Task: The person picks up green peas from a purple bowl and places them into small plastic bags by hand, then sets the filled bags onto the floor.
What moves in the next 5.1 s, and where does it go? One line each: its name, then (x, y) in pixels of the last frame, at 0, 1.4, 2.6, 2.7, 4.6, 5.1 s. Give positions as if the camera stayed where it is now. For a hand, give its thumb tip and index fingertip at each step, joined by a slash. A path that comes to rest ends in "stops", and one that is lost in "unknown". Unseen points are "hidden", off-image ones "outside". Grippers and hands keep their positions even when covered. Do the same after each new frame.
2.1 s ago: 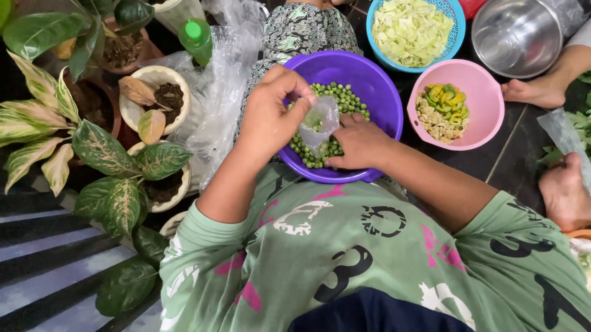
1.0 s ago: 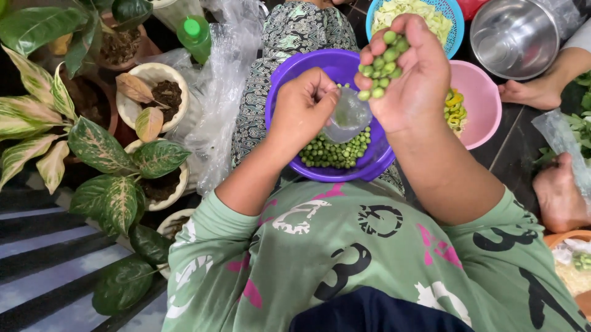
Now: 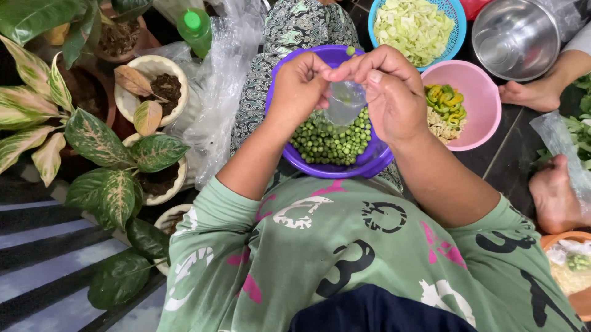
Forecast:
small clear plastic bag: (344, 101) (359, 141) (365, 109) (335, 133) (395, 138) (445, 204)
left hand: (330, 71)/(330, 78) (373, 136)/(376, 144) (348, 74)/(351, 79) (358, 93)/(357, 93) (380, 144)/(390, 130) (211, 103)/(213, 87)
right hand: (369, 77)/(358, 78) (449, 50)/(455, 59) (341, 137)/(335, 149) (359, 117)/(353, 123) (402, 129)/(401, 130) unknown

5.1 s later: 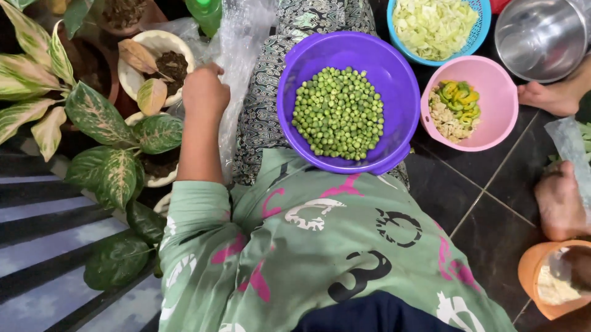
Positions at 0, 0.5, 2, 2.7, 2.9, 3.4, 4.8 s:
small clear plastic bag: (451, 208) (499, 282) hidden hidden hidden hidden hidden
small clear plastic bag: hidden hidden (427, 59) (366, 67) (354, 67) (349, 84) (360, 125)
bundle of clear plastic bags: (236, 78) (239, 87) (233, 93) stops
left hand: (221, 90)/(223, 73) (220, 69)/(222, 70) (353, 110)/(349, 57) (352, 109)/(343, 115) (352, 108)/(342, 114) (353, 114)/(354, 135) (360, 119)/(357, 150)

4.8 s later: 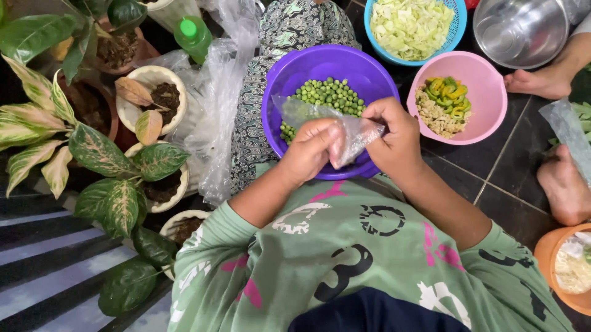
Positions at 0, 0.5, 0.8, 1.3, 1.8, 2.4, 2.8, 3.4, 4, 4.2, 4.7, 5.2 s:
small clear plastic bag: (340, 129) (345, 108) (351, 113) (348, 93) (346, 103) (347, 123) (339, 118) (296, 80) (294, 82) (297, 83) (324, 99) (328, 104)
left hand: (338, 124)/(340, 154) (343, 123)/(343, 112) (329, 113)/(335, 106) (327, 112)/(325, 117) (342, 118)/(332, 116) (354, 158)/(360, 109) (343, 142)/(348, 100) (319, 99)/(303, 61) (314, 92)/(296, 76) (316, 95)/(299, 77) (342, 115)/(327, 94) (346, 120)/(333, 94)
right hand: (365, 116)/(367, 117) (360, 126)/(359, 127) (362, 123)/(359, 132) (365, 112)/(367, 106) (362, 105)/(368, 106) (363, 106)/(365, 85) (377, 115)/(355, 100) (322, 159)/(312, 131) (338, 83)/(330, 92) (342, 85)/(331, 89) (404, 17)/(391, 31) (366, 40)/(363, 50)

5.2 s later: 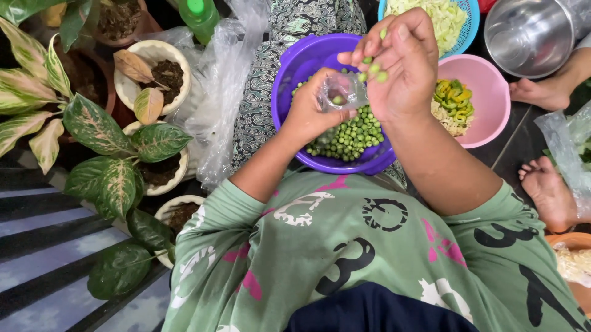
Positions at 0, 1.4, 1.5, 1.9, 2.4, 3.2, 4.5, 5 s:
small clear plastic bag: (340, 96) (330, 104) (333, 107) (325, 100) (319, 104) (344, 103) (328, 87) (348, 82)
left hand: (356, 113)/(346, 86) (324, 81)/(319, 86) (325, 83)/(322, 88) (320, 74)/(314, 82) (321, 79)/(315, 85) (338, 73)/(334, 82) (316, 57)/(314, 67) (336, 58)/(332, 39)
right hand: (395, 30)/(388, 41) (356, 68)/(350, 83) (356, 65)/(348, 85) (337, 129)/(336, 95) (341, 101)/(338, 101) (415, 25)/(393, 47) (345, 121)/(335, 111) (336, 81)/(332, 90)

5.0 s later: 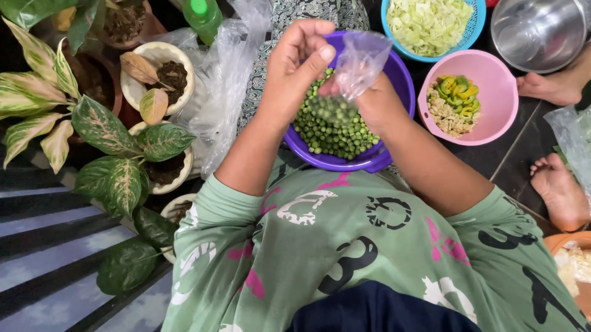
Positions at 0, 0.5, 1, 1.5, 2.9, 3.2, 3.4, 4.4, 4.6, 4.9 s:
small clear plastic bag: (349, 81) (384, 135) (371, 140) (358, 110) (391, 100) (395, 104) (404, 104) (415, 138) (423, 133) (512, 132)
left hand: (335, 58)/(331, 38) (380, 148)/(397, 126) (376, 155)/(373, 146) (344, 117)/(355, 105) (374, 96)/(385, 91) (376, 107)/(382, 104) (393, 123)/(390, 123) (380, 141)/(394, 137) (385, 149)/(406, 131) (350, 109)/(361, 82)
right hand: (337, 81)/(333, 90) outside/(469, 35) (588, 6)/(515, 38) (398, 120)/(406, 123) (370, 111)/(381, 105) (388, 113)/(391, 117) (413, 110)/(411, 115) (413, 132)/(414, 127) (425, 132)/(430, 123) (518, 137)/(509, 118)

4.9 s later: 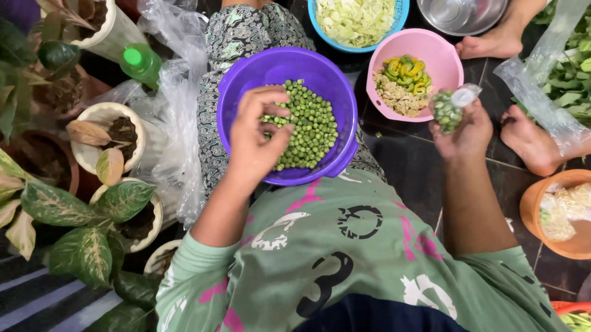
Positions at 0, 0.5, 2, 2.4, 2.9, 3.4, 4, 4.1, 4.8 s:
small clear plastic bag: (451, 107) (469, 4) hidden hidden (460, 168) stops
small clear plastic bag: hidden hidden hidden hidden hidden hidden (307, 106) (313, 106) (323, 99)
stainless steel bowl: (462, 9) (462, 9) (521, 106) (472, 156) (478, 161) (469, 166) stops
bundle of clear plastic bags: (179, 136) (179, 136) (179, 136) (179, 136) (184, 118) (173, 94) (185, 114) (166, 145) (166, 145)
left hand: (286, 127)/(286, 101) (231, 112)/(228, 108) (126, 129)/(120, 133) (150, 124)/(147, 119) (183, 136)/(184, 141) (172, 106)/(168, 95) (174, 119)/(155, 104) (155, 130)/(120, 87) (150, 118)/(109, 53)
right hand: (462, 107)/(451, 91) (481, 21)/(480, 17) (484, 112)/(496, 116) (444, 160)/(450, 162) (425, 159)/(442, 156) (357, 116)/(355, 105) (314, 119)/(307, 120) (321, 123)/(314, 124) (332, 131)/(326, 128)

